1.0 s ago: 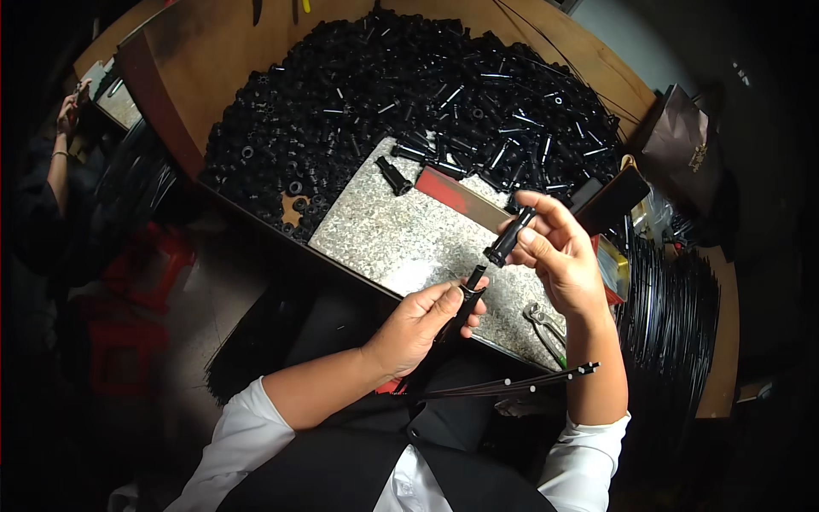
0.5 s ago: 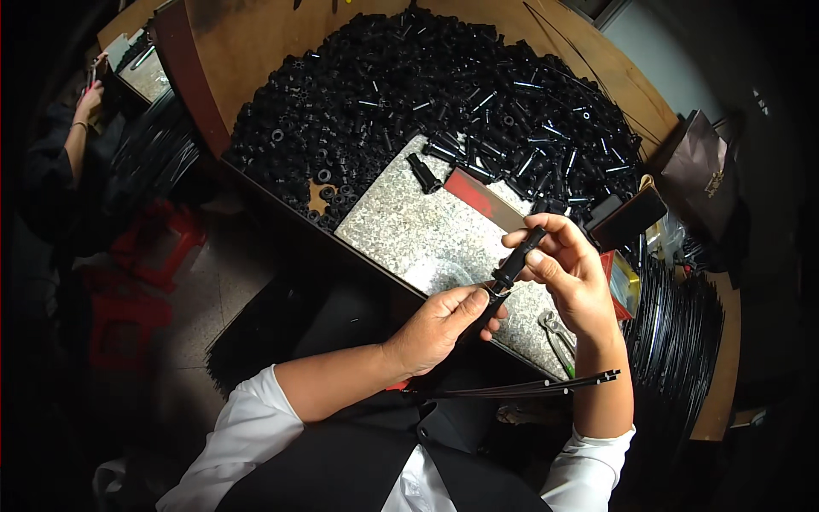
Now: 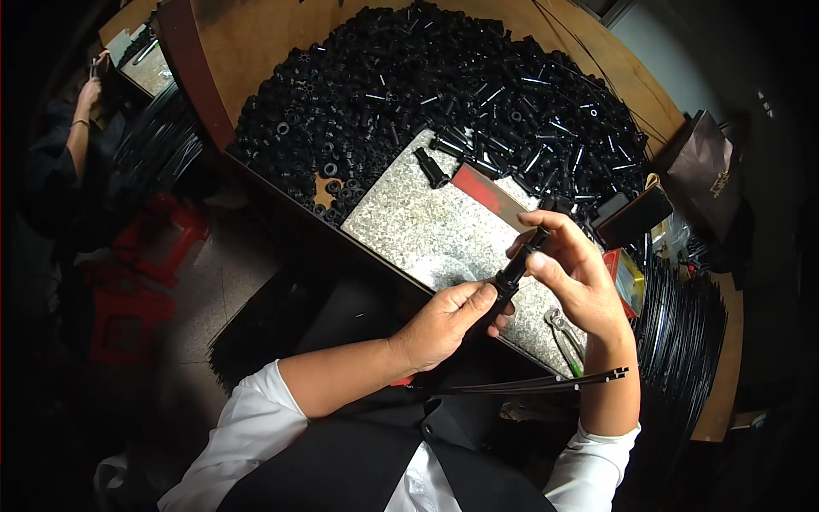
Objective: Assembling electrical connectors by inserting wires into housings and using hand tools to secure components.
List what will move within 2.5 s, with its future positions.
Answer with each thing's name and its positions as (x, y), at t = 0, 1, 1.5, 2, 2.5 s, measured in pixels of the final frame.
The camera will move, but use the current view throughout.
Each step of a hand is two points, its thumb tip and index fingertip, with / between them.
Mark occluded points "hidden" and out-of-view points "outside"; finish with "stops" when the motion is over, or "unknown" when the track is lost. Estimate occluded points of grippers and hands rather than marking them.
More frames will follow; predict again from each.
black plastic tubular housing: (521, 260) (523, 260) (521, 266) (510, 267) (487, 257)
bundle of thin black rods joined to a hub: (484, 317) (493, 315) (488, 319) (476, 327) (459, 326)
left hand: (491, 288)/(514, 303) (497, 295)/(514, 312) (493, 290)/(511, 305) (484, 289)/(508, 286) (462, 279)/(490, 286)
right hand: (526, 260)/(527, 221) (515, 266)/(533, 240) (513, 270)/(529, 240) (492, 311)/(506, 287) (474, 308)/(493, 279)

